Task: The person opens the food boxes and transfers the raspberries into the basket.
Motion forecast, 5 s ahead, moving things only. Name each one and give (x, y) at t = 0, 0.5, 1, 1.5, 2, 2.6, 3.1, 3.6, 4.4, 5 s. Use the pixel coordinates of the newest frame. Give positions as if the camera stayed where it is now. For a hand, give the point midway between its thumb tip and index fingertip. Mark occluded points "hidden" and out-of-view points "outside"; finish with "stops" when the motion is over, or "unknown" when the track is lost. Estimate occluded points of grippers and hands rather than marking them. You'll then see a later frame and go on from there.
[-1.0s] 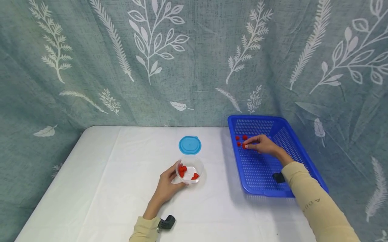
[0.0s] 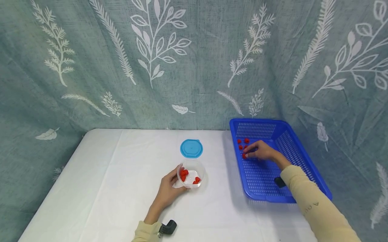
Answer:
right hand: (248, 153) (245, 148) (233, 151) (202, 172) (201, 174) (199, 175) (200, 176) (197, 177) (197, 179) (197, 174)

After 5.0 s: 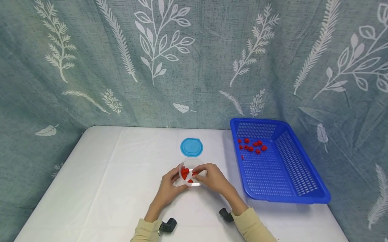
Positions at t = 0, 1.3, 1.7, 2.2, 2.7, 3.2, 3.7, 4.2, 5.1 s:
red raspberry: (195, 174) (210, 163) (231, 143) (251, 130) (251, 135) (249, 147) (246, 153) (246, 155) (246, 158)
right hand: (197, 173) (211, 164) (232, 145) (251, 131) (252, 137) (250, 148) (248, 155) (248, 155) (236, 146)

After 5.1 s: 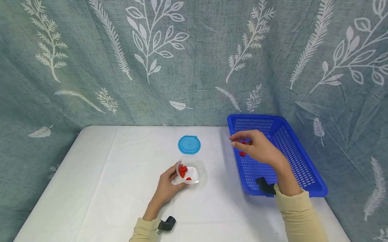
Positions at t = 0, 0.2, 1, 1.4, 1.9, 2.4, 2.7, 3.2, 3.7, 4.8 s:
red raspberry: (189, 179) (189, 179) (189, 179) (189, 181) (188, 181) (190, 180) (191, 176) (194, 174) (199, 172) (251, 128)
right hand: (233, 142) (217, 156) (196, 173) (194, 178) (193, 178) (193, 178) (194, 175) (197, 172) (202, 171) (252, 130)

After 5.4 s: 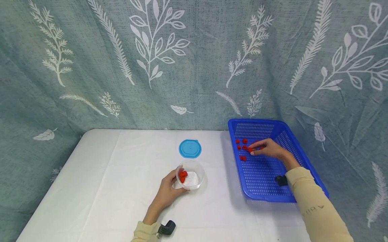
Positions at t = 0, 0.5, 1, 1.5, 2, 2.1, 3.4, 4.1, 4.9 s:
red raspberry: (251, 150) (250, 156) stops
right hand: (253, 150) (252, 156) (253, 157) (256, 143) (230, 154) (223, 159) (190, 172) stops

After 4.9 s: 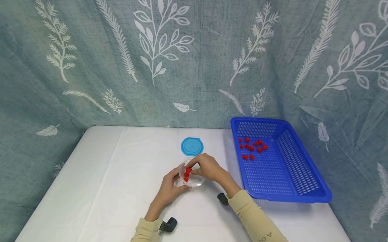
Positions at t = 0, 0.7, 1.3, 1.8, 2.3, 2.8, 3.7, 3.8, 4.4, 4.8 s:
red raspberry: (189, 170) (191, 166) (195, 167) (210, 155) (231, 137) (249, 129) (260, 145) (260, 147) (261, 156) (262, 156)
right hand: (193, 169) (195, 165) (200, 165) (213, 155) (234, 138) (251, 129) (262, 144) (262, 146) (263, 155) (263, 155)

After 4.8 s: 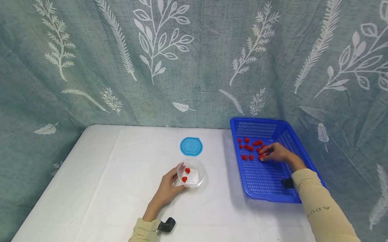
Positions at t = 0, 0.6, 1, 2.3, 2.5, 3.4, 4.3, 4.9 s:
red raspberry: (184, 179) (184, 179) (184, 179) (184, 179) (184, 179) (184, 176) (185, 175) (192, 173)
right hand: (263, 156) (255, 140) (233, 149) (192, 175) (190, 175) (188, 175) (189, 173) (195, 172)

